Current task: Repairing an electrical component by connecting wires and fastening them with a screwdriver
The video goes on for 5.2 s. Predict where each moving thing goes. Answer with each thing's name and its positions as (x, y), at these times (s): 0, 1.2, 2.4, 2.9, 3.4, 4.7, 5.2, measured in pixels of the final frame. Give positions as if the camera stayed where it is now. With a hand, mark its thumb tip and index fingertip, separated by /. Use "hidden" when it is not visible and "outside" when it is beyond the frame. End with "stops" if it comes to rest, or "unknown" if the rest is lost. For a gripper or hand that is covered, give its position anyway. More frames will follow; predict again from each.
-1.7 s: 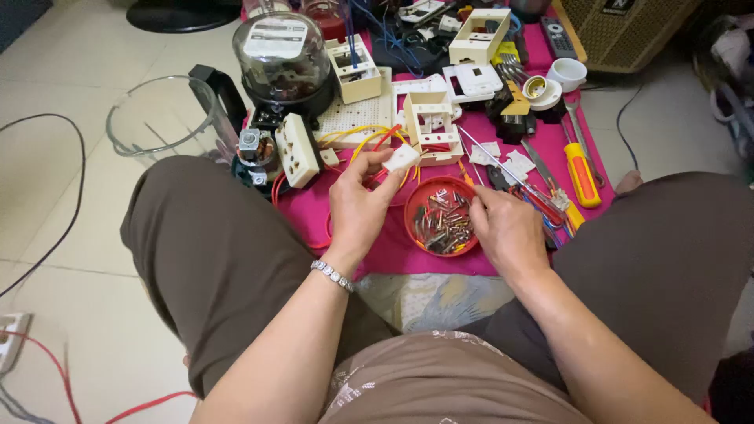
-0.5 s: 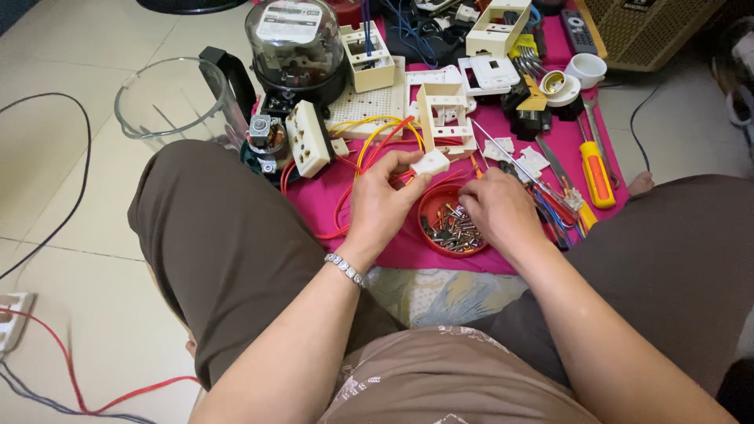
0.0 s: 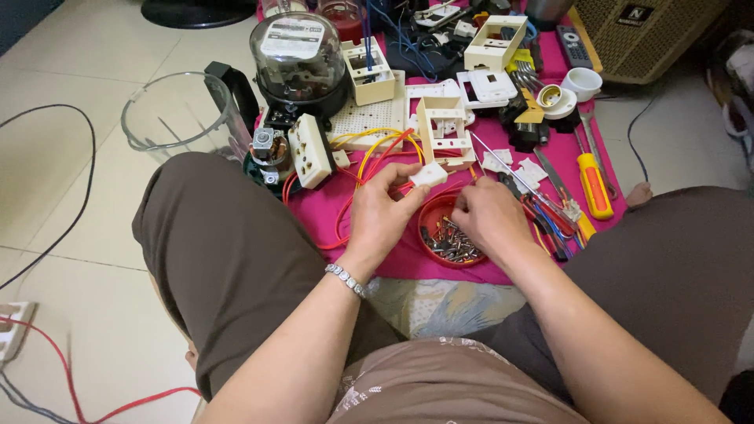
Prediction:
white plug with red wires: (429, 177) (455, 200) (463, 204) (384, 166) (407, 184) (424, 185) (426, 186)
white socket block: (310, 150) (310, 150) (310, 150) (310, 150) (313, 152) (323, 164) (323, 164)
left hand: (427, 194)/(421, 172) (447, 220)/(449, 197) (454, 219)/(464, 198) (387, 176)/(374, 177) (414, 194)/(405, 187) (428, 201)/(418, 189) (431, 204)/(424, 189)
right hand: (453, 212)/(462, 211) (457, 195)/(475, 179) (490, 176)/(469, 190) (500, 220)/(488, 210) (470, 224)/(457, 215) (434, 197)/(434, 188) (434, 197)/(442, 190)

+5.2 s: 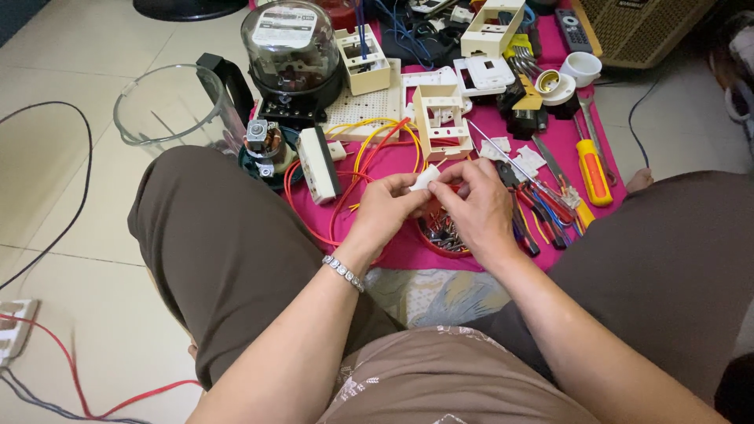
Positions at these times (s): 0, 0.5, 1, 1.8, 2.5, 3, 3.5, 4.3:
white plug with red wires: (425, 178) (407, 168) (398, 165) (378, 146) (379, 149) (379, 153) (379, 154) (384, 157)
long red-handled screwdriver: (536, 184) (529, 175) (533, 179) (512, 182) (488, 198) (494, 202) (492, 208) (481, 212)
left hand: (430, 196)/(423, 181) (412, 181)/(403, 167) (401, 178)/(393, 164) (383, 156)/(371, 146) (384, 160)/(372, 149) (385, 163)/(374, 150) (384, 164)/(372, 152) (388, 169)/(377, 156)
right hand: (433, 189)/(442, 182) (519, 189)/(528, 185) (534, 199)/(541, 181) (497, 213)/(511, 191) (489, 220)/(490, 208) (502, 217)/(488, 200) (497, 231)/(489, 205) (483, 235)/(475, 209)

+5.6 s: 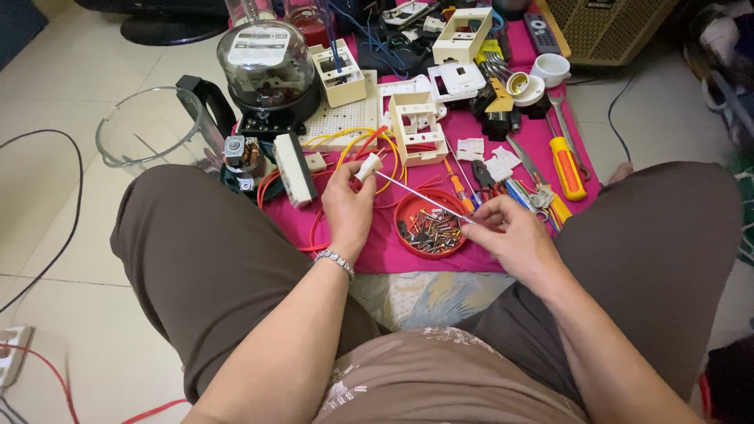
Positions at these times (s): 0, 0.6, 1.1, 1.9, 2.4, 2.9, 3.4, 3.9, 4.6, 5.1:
right hand: (463, 233)/(475, 221) (464, 233)/(475, 224) (465, 230)/(475, 218) (481, 207)/(473, 207) (477, 213)/(469, 223) (477, 215)/(469, 223) (478, 215)/(468, 224) (475, 220)/(470, 230) (479, 215)/(468, 217) (475, 223)/(468, 215)

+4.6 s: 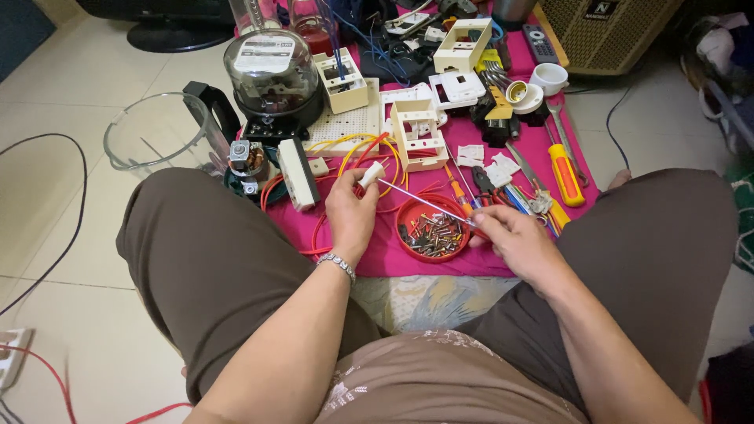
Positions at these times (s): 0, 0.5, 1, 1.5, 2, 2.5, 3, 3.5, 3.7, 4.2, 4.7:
long red-handled screwdriver: (455, 217) (455, 220) (455, 223) (456, 221) (455, 213) (453, 219) (449, 223) (451, 228) stops
right hand: (479, 219)/(469, 221) (475, 227)/(468, 219) (463, 238)/(467, 225) (471, 223)/(465, 223) (465, 237)/(457, 209) (462, 237)/(454, 218) (461, 238)/(449, 223) (464, 231)/(452, 221) (463, 231)/(453, 220) (460, 233)/(445, 222) (461, 232)/(443, 221)

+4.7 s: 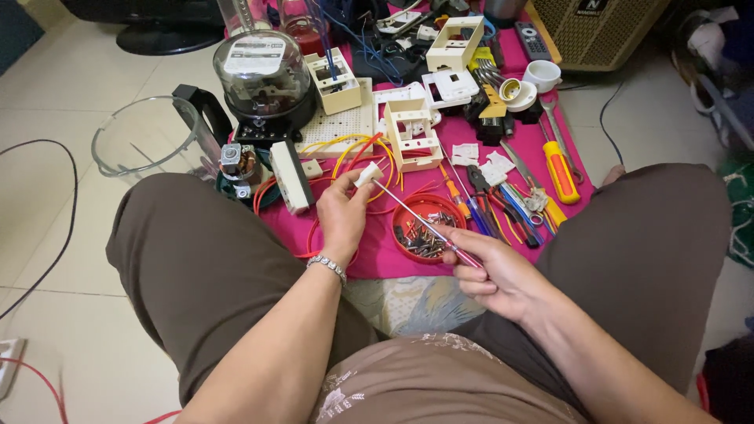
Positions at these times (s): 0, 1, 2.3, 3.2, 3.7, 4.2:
white plug with red wires: (368, 175) (428, 209) (410, 124) (454, 128) (403, 107) (347, 79)
long red-handled screwdriver: (439, 234) (505, 178) (499, 183) stops
cream open switch box: (412, 133) (412, 133) (412, 133) (412, 133) (407, 119) (417, 129)
left hand: (370, 190)/(365, 174) (408, 221)/(405, 175) (401, 147)/(380, 121) (357, 162)/(360, 158) (347, 154)/(344, 148) (359, 152)/(350, 140)
right hand: (452, 235)/(434, 224) (507, 196)/(505, 173) (417, 214)/(421, 204) (439, 196)/(438, 164) (435, 208)/(425, 191) (434, 211)/(423, 198)

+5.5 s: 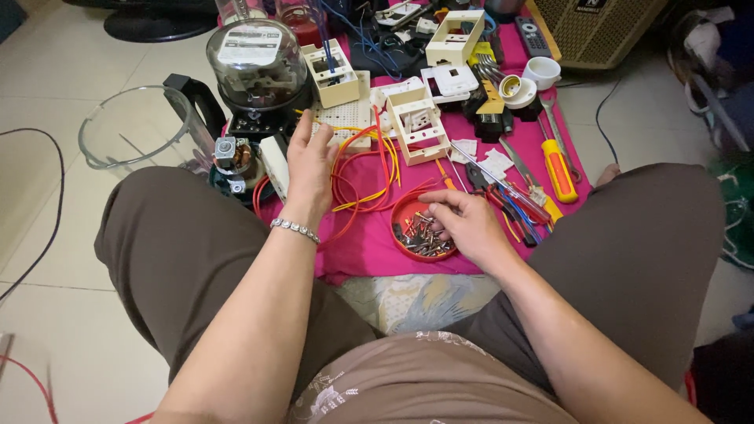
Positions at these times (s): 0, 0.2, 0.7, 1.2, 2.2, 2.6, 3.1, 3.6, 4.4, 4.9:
yellow wire: (351, 130) (351, 125) (311, 126) (420, 184) (360, 185) (365, 197) (371, 170) (368, 170) (274, 138) (326, 145)
yellow wire: (365, 134) (365, 134) (365, 134) (365, 134) (365, 134) (365, 134) (358, 138) (352, 129) (303, 111) (345, 182)
left hand: (325, 125)/(304, 109) (302, 112)/(293, 95) (238, 108)/(245, 88) (420, 209)/(433, 204) (303, 141)/(303, 122) (319, 148)/(315, 129) (344, 168)/(360, 165) (348, 154)/(349, 134) (324, 134)/(312, 135) (374, 200)/(371, 201)
right hand: (434, 210)/(422, 198) (435, 210)/(423, 199) (434, 209)/(420, 201) (456, 171)/(423, 189) (430, 228)/(417, 222) (461, 200)/(456, 195) (456, 195)/(454, 187) (454, 191)/(451, 188) (408, 181)/(405, 173) (458, 221)/(460, 210)

